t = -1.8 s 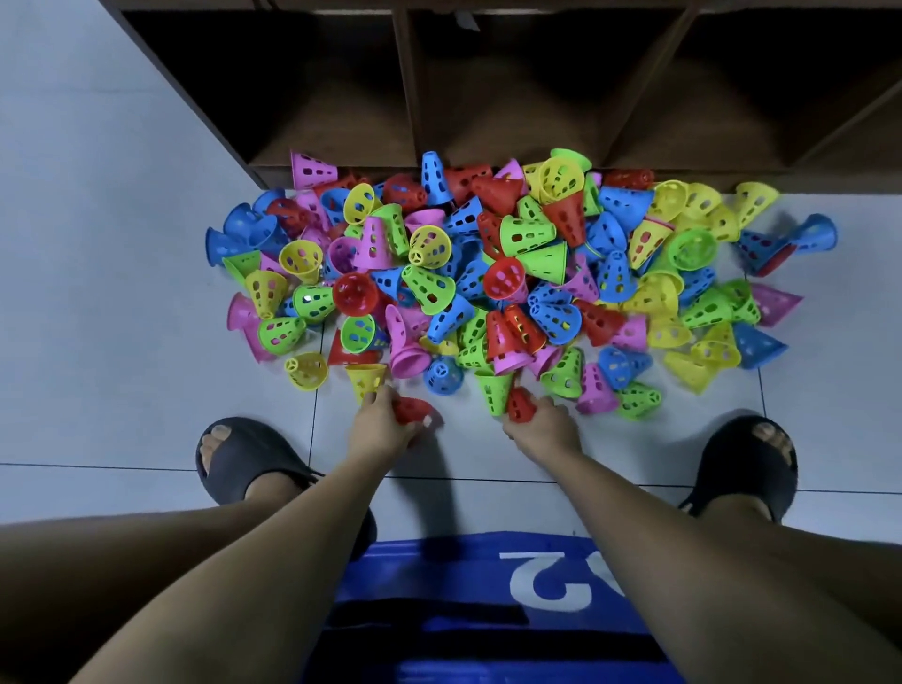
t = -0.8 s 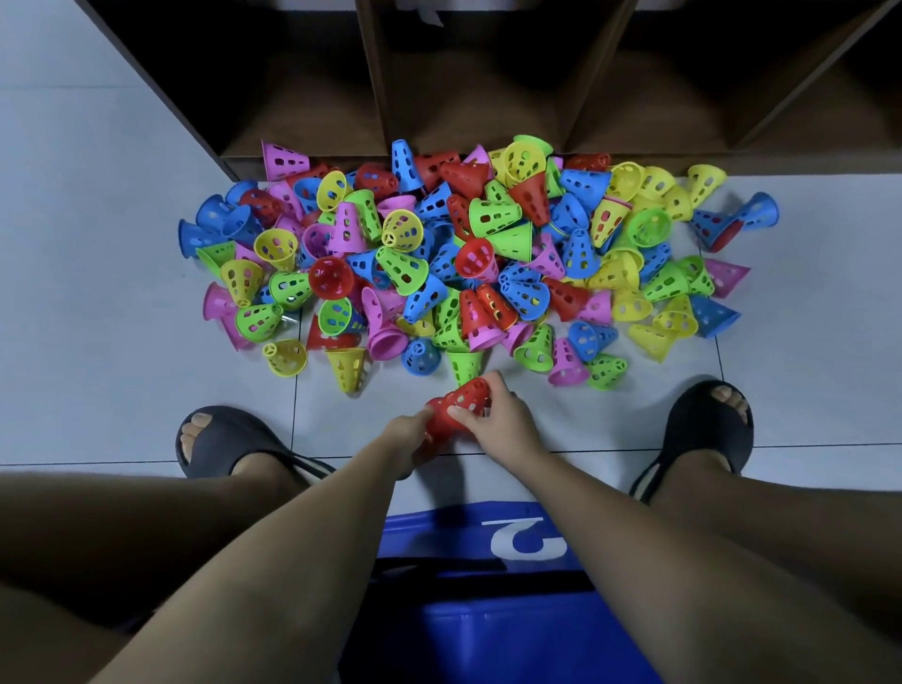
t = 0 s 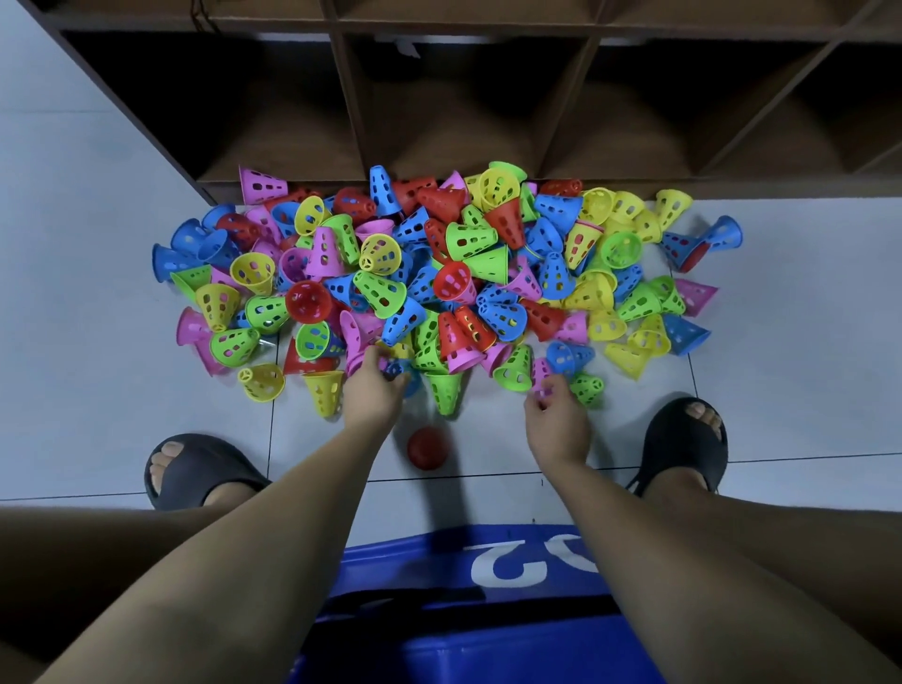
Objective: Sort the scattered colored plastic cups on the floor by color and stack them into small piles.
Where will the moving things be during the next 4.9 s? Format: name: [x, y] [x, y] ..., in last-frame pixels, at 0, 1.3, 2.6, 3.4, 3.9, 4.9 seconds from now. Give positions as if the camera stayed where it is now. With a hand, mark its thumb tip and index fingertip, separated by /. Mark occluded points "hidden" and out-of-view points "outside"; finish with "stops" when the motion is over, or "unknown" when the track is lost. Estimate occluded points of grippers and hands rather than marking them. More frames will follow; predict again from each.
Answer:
pink plastic cup: [543, 377] [439, 443] hidden hidden hidden hidden
blue plastic cup: [404, 377] [387, 411] [428, 451] [428, 451] [428, 451] hidden
green plastic cup: [514, 369] [514, 369] [511, 386] [491, 400] [435, 436] [438, 455]
yellow plastic cup: [324, 392] [324, 392] [324, 392] [338, 425] [383, 419] [426, 440]
left hand: [404, 375]/[391, 359] [379, 409]/[373, 396] [368, 402]/[359, 380] [315, 434]/[322, 431] [356, 413]/[361, 420] [394, 436]/[397, 448]
right hand: [531, 397]/[541, 390] [467, 447]/[468, 442] [509, 406]/[512, 386] [515, 418]/[512, 414] [462, 445]/[464, 438] [469, 449]/[463, 443]

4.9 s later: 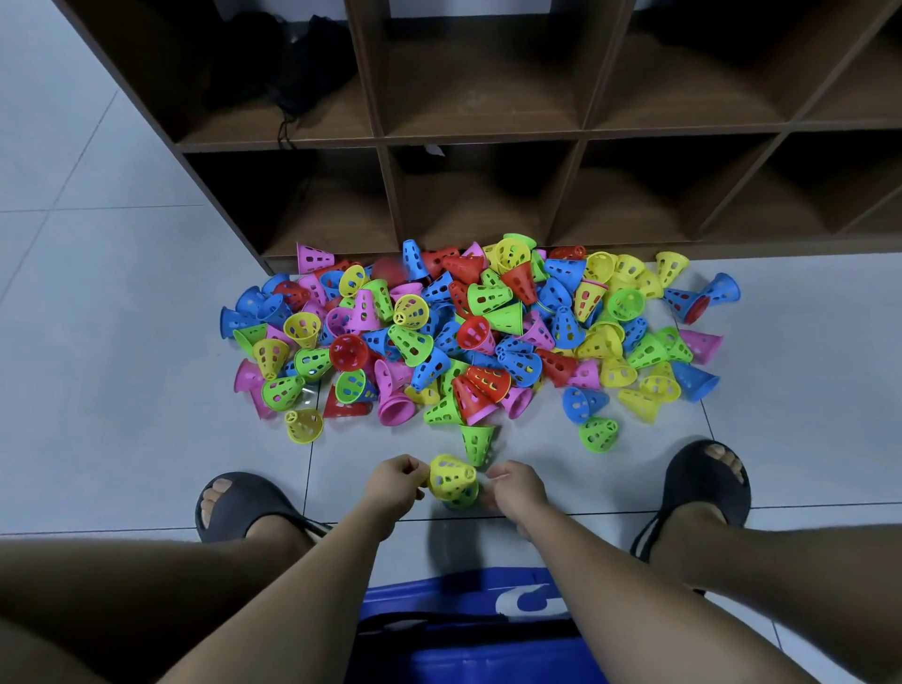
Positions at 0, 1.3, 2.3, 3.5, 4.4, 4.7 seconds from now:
yellow plastic cup: [451, 475] [446, 444] [446, 444] [446, 444] [449, 437] [449, 436]
pink plastic cup: [396, 409] [404, 413] [412, 457] [438, 478] [439, 490] [439, 490]
pink plastic cup: [482, 413] [482, 413] [482, 413] [482, 413] [486, 416] [488, 432]
left hand: [422, 471]/[424, 483] [404, 434]/[395, 426] [416, 458]/[398, 434] [449, 499]/[431, 466] [445, 449]/[440, 439] [429, 442]/[429, 442]
right hand: [492, 488]/[486, 482] [503, 462]/[483, 456] [496, 448]/[495, 443] [471, 506]/[439, 485] [487, 435]/[482, 418] [502, 430]/[499, 427]

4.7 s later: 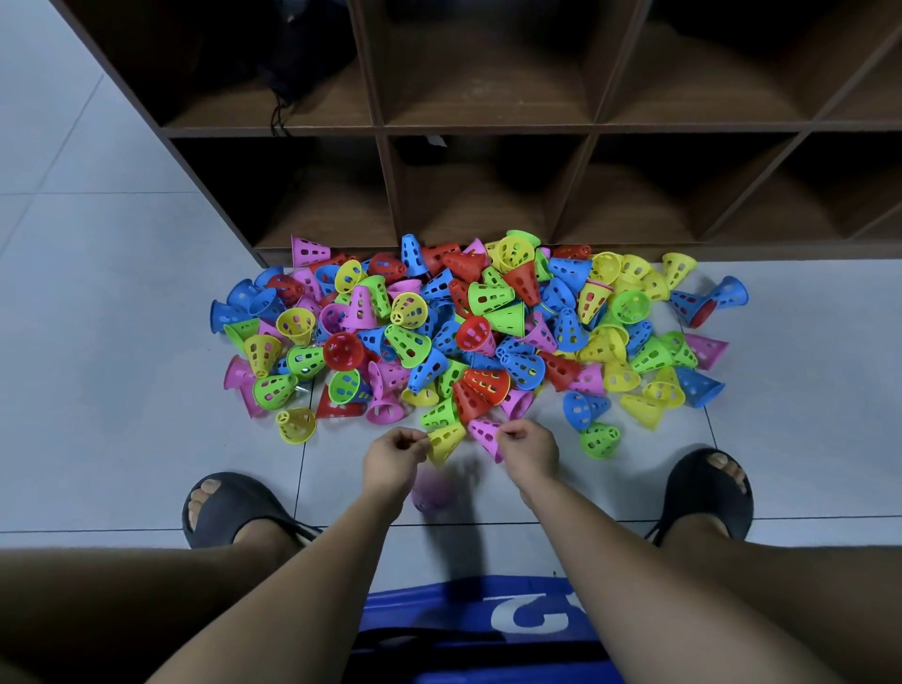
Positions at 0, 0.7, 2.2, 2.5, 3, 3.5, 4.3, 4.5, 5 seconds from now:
yellow plastic cup: [445, 441] [430, 480] hidden hidden hidden hidden hidden hidden hidden
pink plastic cup: [486, 437] [461, 458] [435, 475] [435, 454] [435, 454] [435, 454] hidden hidden hidden
pink plastic cup: [383, 409] [383, 409] [383, 409] [383, 409] [387, 405] [392, 413] [432, 459] [427, 459] [428, 451]
red plastic cup: [469, 402] [469, 402] [469, 402] [469, 402] [469, 402] [469, 421] [453, 435] [452, 448] [455, 440]
left hand: [425, 448]/[425, 447] [399, 477]/[406, 468] [419, 477]/[423, 480] [408, 440]/[405, 436] [390, 414]/[383, 396] [382, 418]/[382, 422] [414, 451]/[412, 446] [414, 465]/[412, 456] [417, 460]/[416, 452]
right hand: [501, 435]/[498, 433] [480, 471]/[470, 458] [451, 484]/[447, 475] [464, 459]/[457, 441] [478, 436]/[479, 406] [482, 431]/[481, 423] [477, 445]/[473, 435] [479, 450]/[475, 445] [472, 454]/[464, 443]

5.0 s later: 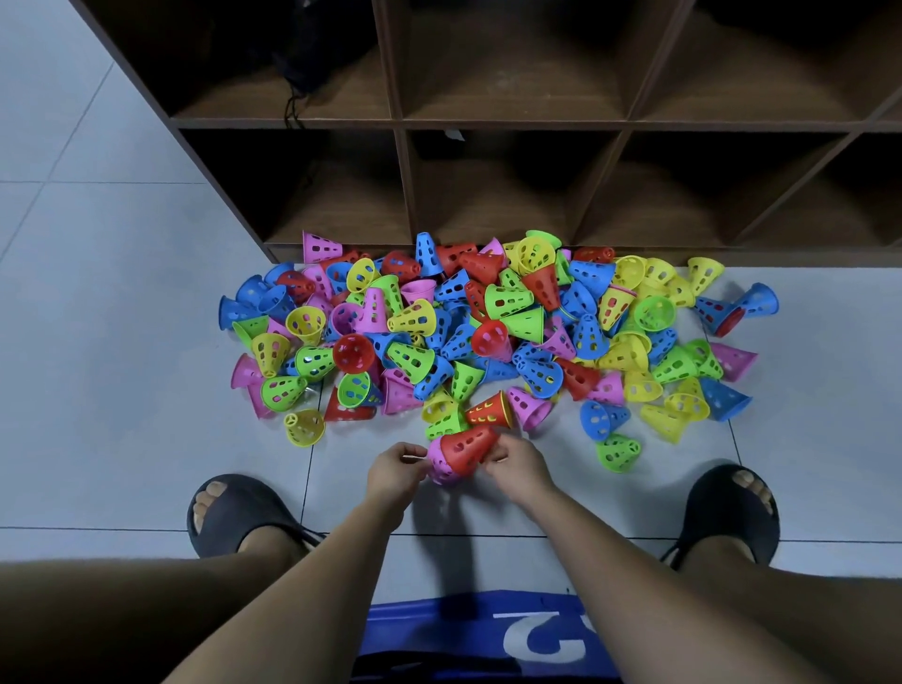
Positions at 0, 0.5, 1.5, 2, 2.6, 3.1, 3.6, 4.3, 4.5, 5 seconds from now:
red plastic cup: [468, 448] [452, 431] [458, 452] [448, 462] [448, 462] [448, 462] [448, 462] [448, 462] [448, 462] hidden
red cup with yellow cup inside: [490, 410] [490, 410] [490, 410] [489, 404] [485, 415] [482, 422] [497, 430] [500, 420] [502, 422] [463, 451]
green plastic cup: [447, 423] [447, 423] [447, 423] [447, 423] [445, 420] [453, 423] [442, 425] [451, 433] [452, 436] [454, 485]
left hand: [428, 469]/[427, 461] [416, 460]/[432, 447] [429, 461]/[432, 466] [424, 455]/[422, 459] [439, 435]/[425, 422] [446, 424]/[428, 432] [439, 423]/[423, 418] [455, 436]/[431, 422] [455, 436]/[428, 413] [466, 473]/[441, 436]
right hand: [486, 465]/[478, 453] [489, 455]/[466, 460] [501, 434]/[487, 430] [505, 436]/[492, 416] [495, 443]/[482, 435] [494, 445]/[480, 438] [514, 434]/[511, 430] [518, 437]/[517, 424] [520, 439]/[518, 425] [488, 457]/[482, 446]

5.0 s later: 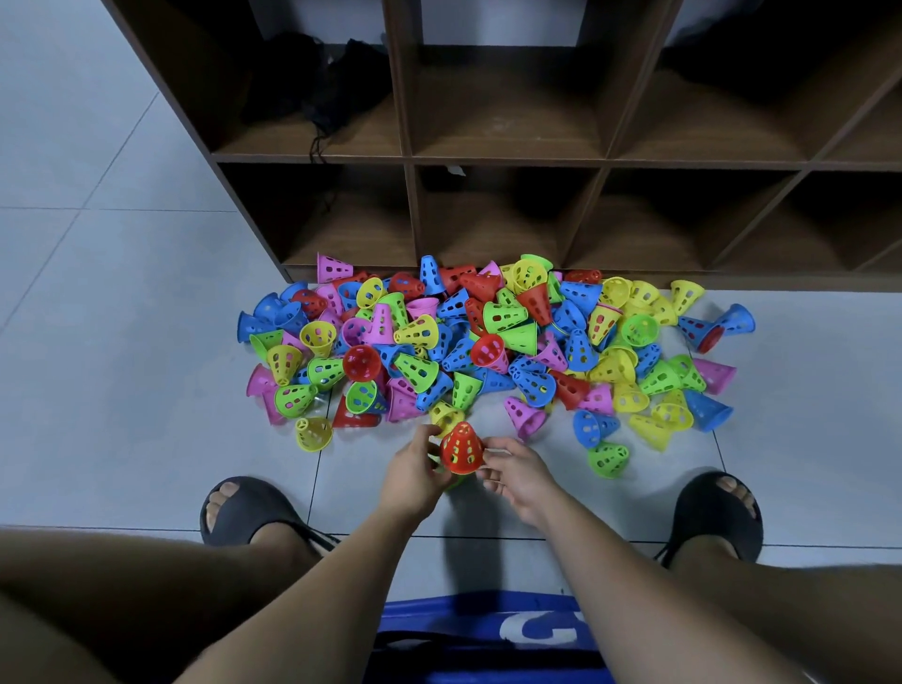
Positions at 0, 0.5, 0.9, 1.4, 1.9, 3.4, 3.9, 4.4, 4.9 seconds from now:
red cup with yellow cup inside: [462, 448] [448, 461] [448, 461] [448, 461] [448, 461] hidden hidden hidden hidden
yellow plastic cup: [445, 416] [445, 416] [448, 417] [443, 414] [438, 435] [450, 465] [444, 472] [438, 468] hidden
pink plastic cup: [526, 417] [526, 417] [525, 410] [522, 414] [516, 440] [485, 438] [460, 446] [460, 462] [450, 468]
left hand: [465, 471]/[442, 436] [428, 437]/[428, 429] [443, 424]/[442, 413] [439, 419]/[430, 409] [420, 428]/[418, 424] [420, 455]/[426, 448] [425, 457]/[425, 450] [430, 461]/[433, 454] [382, 436]/[385, 430]
right hand: [485, 457]/[480, 447] [482, 471]/[475, 464] [513, 442]/[506, 427] [513, 445]/[518, 422] [525, 449]/[524, 441] [506, 443]/[503, 436] [484, 449]/[476, 444] [483, 463]/[479, 457] [514, 437]/[508, 421]

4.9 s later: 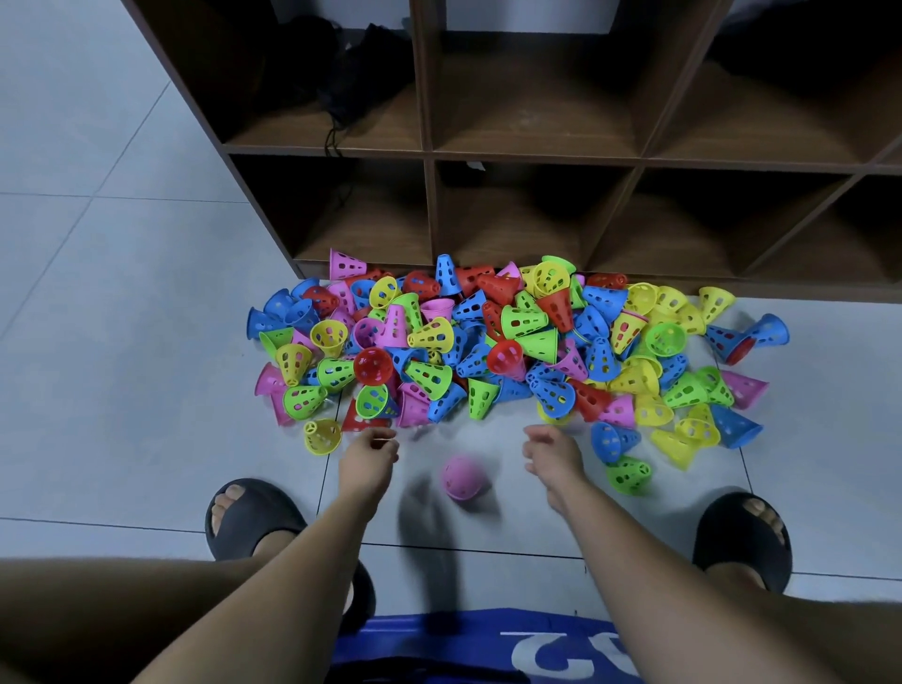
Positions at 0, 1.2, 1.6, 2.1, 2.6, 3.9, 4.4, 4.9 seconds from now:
yellow plastic cup: [321, 436] [348, 451] [394, 453] [433, 416] [460, 465] [460, 478] [460, 478] hidden
blue plastic cup: [552, 394] [527, 400] [512, 417] [471, 451] [468, 491] hidden hidden hidden
green plastic cup: [629, 474] [629, 474] [629, 474] [629, 474] [629, 474] [556, 498] [480, 462] [462, 476]
nested green and blue cups: [374, 402] [374, 402] [374, 402] [374, 402] [374, 402] [389, 429] [382, 425] [382, 419]
left hand: [393, 445]/[396, 438] [347, 469]/[353, 448] [383, 458]/[388, 438] [418, 412]/[413, 407] [452, 463]/[447, 438] [400, 427]/[391, 438] [392, 437]/[380, 455] [367, 435]/[374, 442]
right hand: [530, 450]/[524, 433] [544, 421]/[538, 407] [530, 426]/[533, 422] [492, 462]/[494, 457] [496, 480]/[493, 473] [564, 499]/[569, 487] [489, 455]/[494, 443] [466, 479]/[477, 459]

